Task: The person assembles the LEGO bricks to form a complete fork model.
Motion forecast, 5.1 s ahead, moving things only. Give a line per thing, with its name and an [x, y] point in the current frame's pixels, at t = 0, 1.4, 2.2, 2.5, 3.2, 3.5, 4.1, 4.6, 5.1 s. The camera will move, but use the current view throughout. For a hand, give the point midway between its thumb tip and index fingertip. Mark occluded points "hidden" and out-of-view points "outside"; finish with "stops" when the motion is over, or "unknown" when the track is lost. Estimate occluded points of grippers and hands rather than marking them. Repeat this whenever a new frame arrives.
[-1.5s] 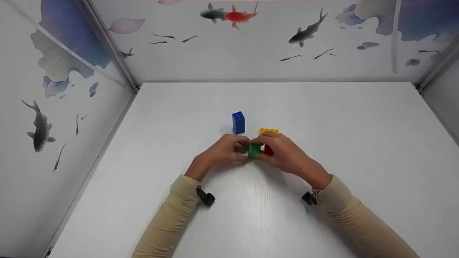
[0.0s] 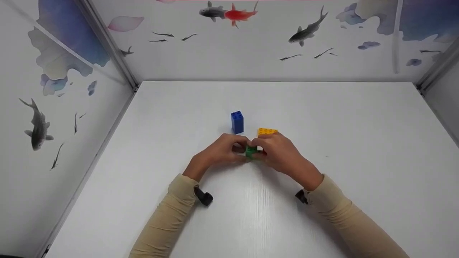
flat yellow brick: [268, 132] [268, 132] [267, 133] [270, 135] [271, 153] stops
lime plate with green and red bricks: hidden [268, 153] [268, 153] [268, 152] [271, 142] [272, 142] [272, 143] [274, 145] [275, 147]
left hand: [255, 155] [256, 155] [256, 155] [256, 154] [259, 145] [259, 144] [259, 146] [260, 147] [261, 150]
right hand: [255, 153] [276, 125] [278, 136] [281, 138] [284, 152] [282, 153] [290, 151] [293, 151] [293, 153]

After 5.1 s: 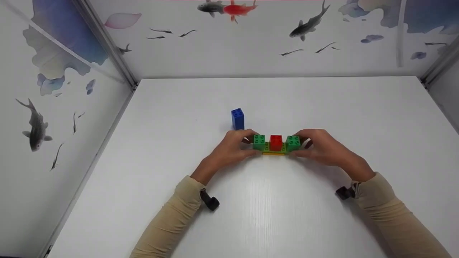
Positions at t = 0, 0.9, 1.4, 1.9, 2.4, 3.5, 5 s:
tall blue brick: [237, 119] [237, 119] [237, 119] [237, 119] [237, 119] [238, 120] [250, 126]
flat yellow brick: [274, 153] [274, 153] [273, 154] [273, 154] [273, 154] [274, 153] [277, 141]
lime plate with green and red bricks: [276, 144] [275, 145] [274, 145] [275, 145] [275, 145] [275, 145] [280, 132]
left hand: [263, 147] [262, 148] [262, 149] [262, 149] [259, 140] [239, 116] [252, 123]
right hand: [295, 151] [294, 152] [293, 153] [293, 154] [293, 153] [294, 154] [299, 140]

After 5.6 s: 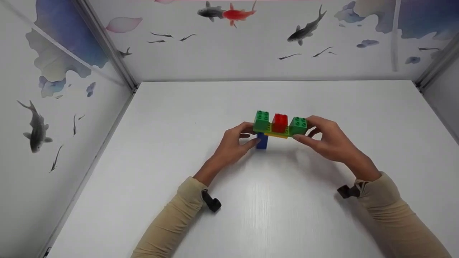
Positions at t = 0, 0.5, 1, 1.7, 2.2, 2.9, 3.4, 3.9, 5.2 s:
tall blue brick: [263, 140] [271, 145] [271, 146] [271, 146] [271, 146] [271, 146] [271, 146] [271, 146] [273, 144]
left hand: [263, 135] [270, 139] [259, 127] [256, 129] [256, 129] [256, 131] [256, 132] [255, 128] [257, 121]

